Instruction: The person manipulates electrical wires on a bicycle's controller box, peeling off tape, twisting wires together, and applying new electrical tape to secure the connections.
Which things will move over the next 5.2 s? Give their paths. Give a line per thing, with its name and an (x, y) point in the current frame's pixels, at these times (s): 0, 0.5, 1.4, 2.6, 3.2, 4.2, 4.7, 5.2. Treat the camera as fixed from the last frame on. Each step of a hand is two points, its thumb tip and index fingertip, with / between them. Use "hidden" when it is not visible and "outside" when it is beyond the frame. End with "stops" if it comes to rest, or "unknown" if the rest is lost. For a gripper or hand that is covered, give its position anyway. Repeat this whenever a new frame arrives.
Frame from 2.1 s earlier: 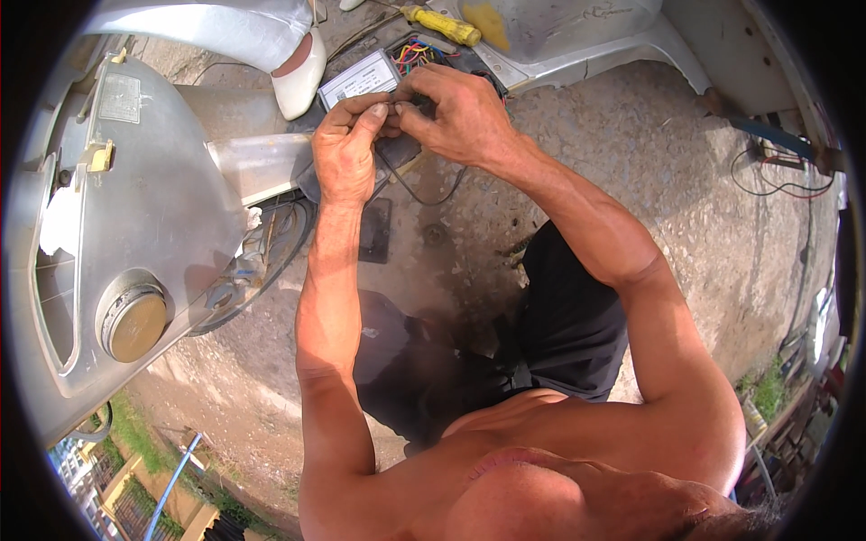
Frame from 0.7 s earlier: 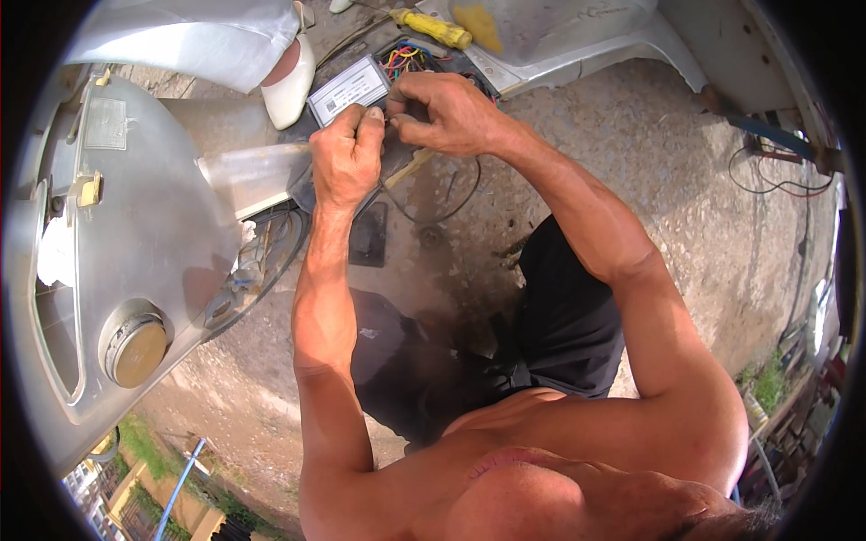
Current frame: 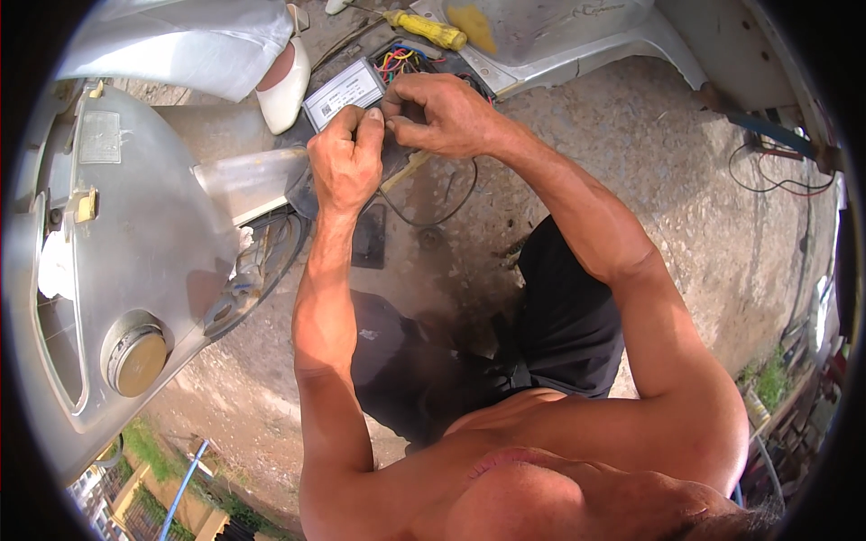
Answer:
left hand: (379, 113)/(370, 124) (378, 115)/(371, 120) (389, 116)/(383, 118) (412, 127)/(407, 124) (398, 131)/(410, 139) (405, 126)/(413, 134) (401, 123)/(412, 131) (420, 118)/(416, 127)
right hand: (397, 126)/(400, 112) (399, 128)/(402, 111) (412, 123)/(413, 104) (439, 135)/(429, 121) (437, 152)/(424, 128) (435, 163)/(435, 148) (441, 158)/(440, 141) (437, 150)/(439, 132)

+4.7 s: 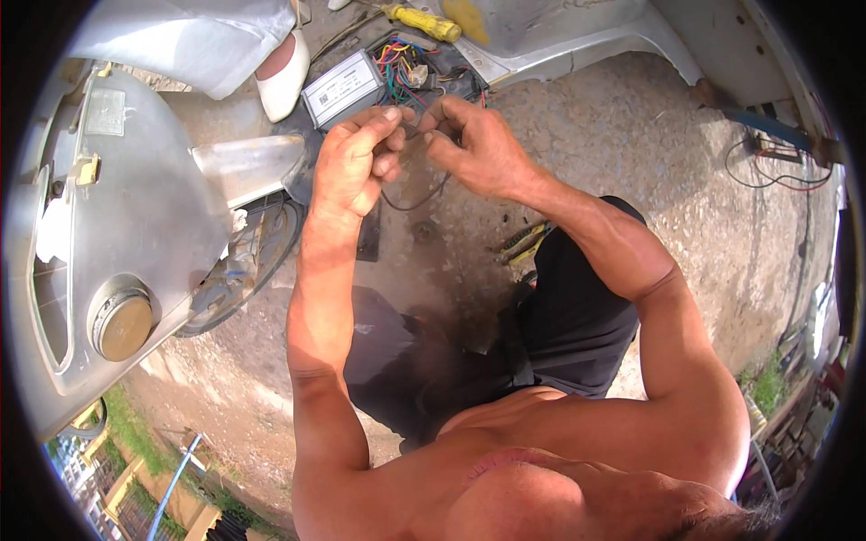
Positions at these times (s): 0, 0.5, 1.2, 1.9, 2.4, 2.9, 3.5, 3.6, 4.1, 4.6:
roll of black electrical tape: (425, 231) (425, 231) (425, 231) (425, 231) (425, 229) (426, 228) (398, 124) (395, 124) (398, 125) (405, 124)
thin black electrical wire: (417, 206) (418, 200) (419, 195) (425, 192) (436, 183) (442, 188) (432, 193) (432, 197) stops
left hand: (394, 111)/(404, 119) (412, 107)/(409, 115) (406, 110)/(415, 120) (398, 112)/(409, 119) (467, 233)/(466, 233) (425, 244)/(425, 231) (399, 147)/(394, 130) (396, 147)/(390, 130) (410, 150)/(402, 133) (413, 152)/(406, 134)
right hand: (433, 145)/(432, 130) (429, 137)/(431, 121) (422, 122)/(426, 111) (431, 106)/(455, 114) (427, 106)/(447, 114) (412, 113)/(423, 110) (423, 106)/(422, 94) (422, 111)/(421, 92) (425, 123)/(424, 97) (427, 122)/(428, 99)

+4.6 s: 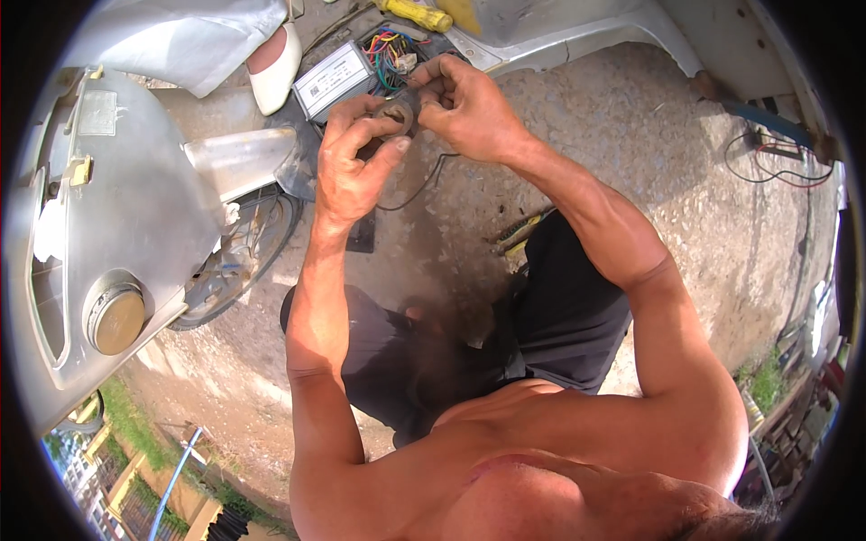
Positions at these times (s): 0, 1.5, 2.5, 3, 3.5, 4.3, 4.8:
roll of black electrical tape: (396, 115) (394, 112) (398, 121) (391, 123) (392, 121) (398, 121) (385, 130)
left hand: (404, 143)/(396, 126) (406, 137)/(397, 123) (396, 138)/(404, 129) (395, 100)/(399, 105) (395, 94)/(404, 97) (400, 92)/(406, 105) (382, 84)/(367, 104)
right hand: (418, 113)/(419, 90) (417, 116)/(419, 87) (418, 120)/(411, 92) (420, 95)/(417, 98) (416, 105)/(421, 103) (420, 106)/(424, 102) (404, 112)/(412, 122)

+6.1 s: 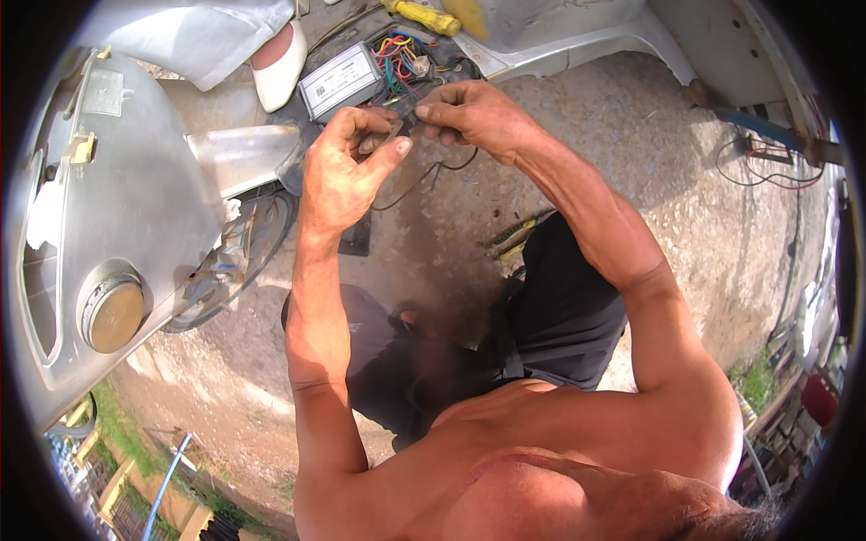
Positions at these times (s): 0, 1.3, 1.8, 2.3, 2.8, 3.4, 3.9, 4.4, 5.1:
roll of black electrical tape: (394, 130) (389, 137) (402, 133) (404, 139) (420, 128) (441, 86) (437, 87) (445, 84) (426, 92)
thin black electrical wire: (421, 179) (413, 185) (423, 191) (424, 185) (422, 178) (428, 183) (434, 181) (432, 181) (446, 186)
left hand: (404, 143)/(388, 127) (384, 149)/(379, 153) (399, 154)/(393, 148) (392, 161)/(388, 155) (402, 138)/(402, 127) (417, 98)/(415, 90) (421, 97)/(419, 79) (407, 88)/(411, 72) (437, 101)/(433, 101)
right hand: (414, 111)/(422, 126) (412, 114)/(417, 126) (415, 104)/(423, 115) (418, 110)/(421, 123) (428, 122)/(425, 124) (439, 112)/(428, 121) (441, 121)/(439, 118) (442, 121)/(444, 93) (445, 66)/(431, 78)

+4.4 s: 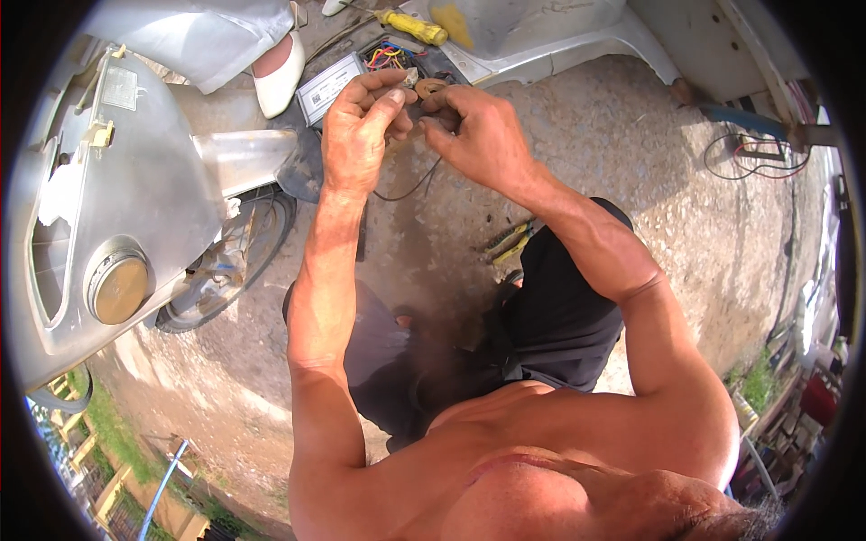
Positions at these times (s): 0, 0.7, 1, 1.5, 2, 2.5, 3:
roll of black electrical tape: (430, 91) (413, 99) (407, 107) (395, 126) (389, 155) (389, 154) (395, 147)
thin black electrical wire: (419, 183) (433, 187) (431, 165) (425, 173) (420, 174) (409, 176) (417, 181)
left hand: (394, 95)/(399, 80) (423, 107)/(420, 107) (417, 121)/(410, 122) (391, 104)/(392, 121) (388, 158)/(381, 172) (389, 163)/(380, 168) (389, 156)/(381, 160)
right hand: (427, 125)/(429, 99) (430, 73)/(417, 85) (425, 90)/(430, 106) (422, 92)/(430, 108) (400, 125)/(409, 143) (399, 129)/(408, 139) (403, 119)/(409, 134)

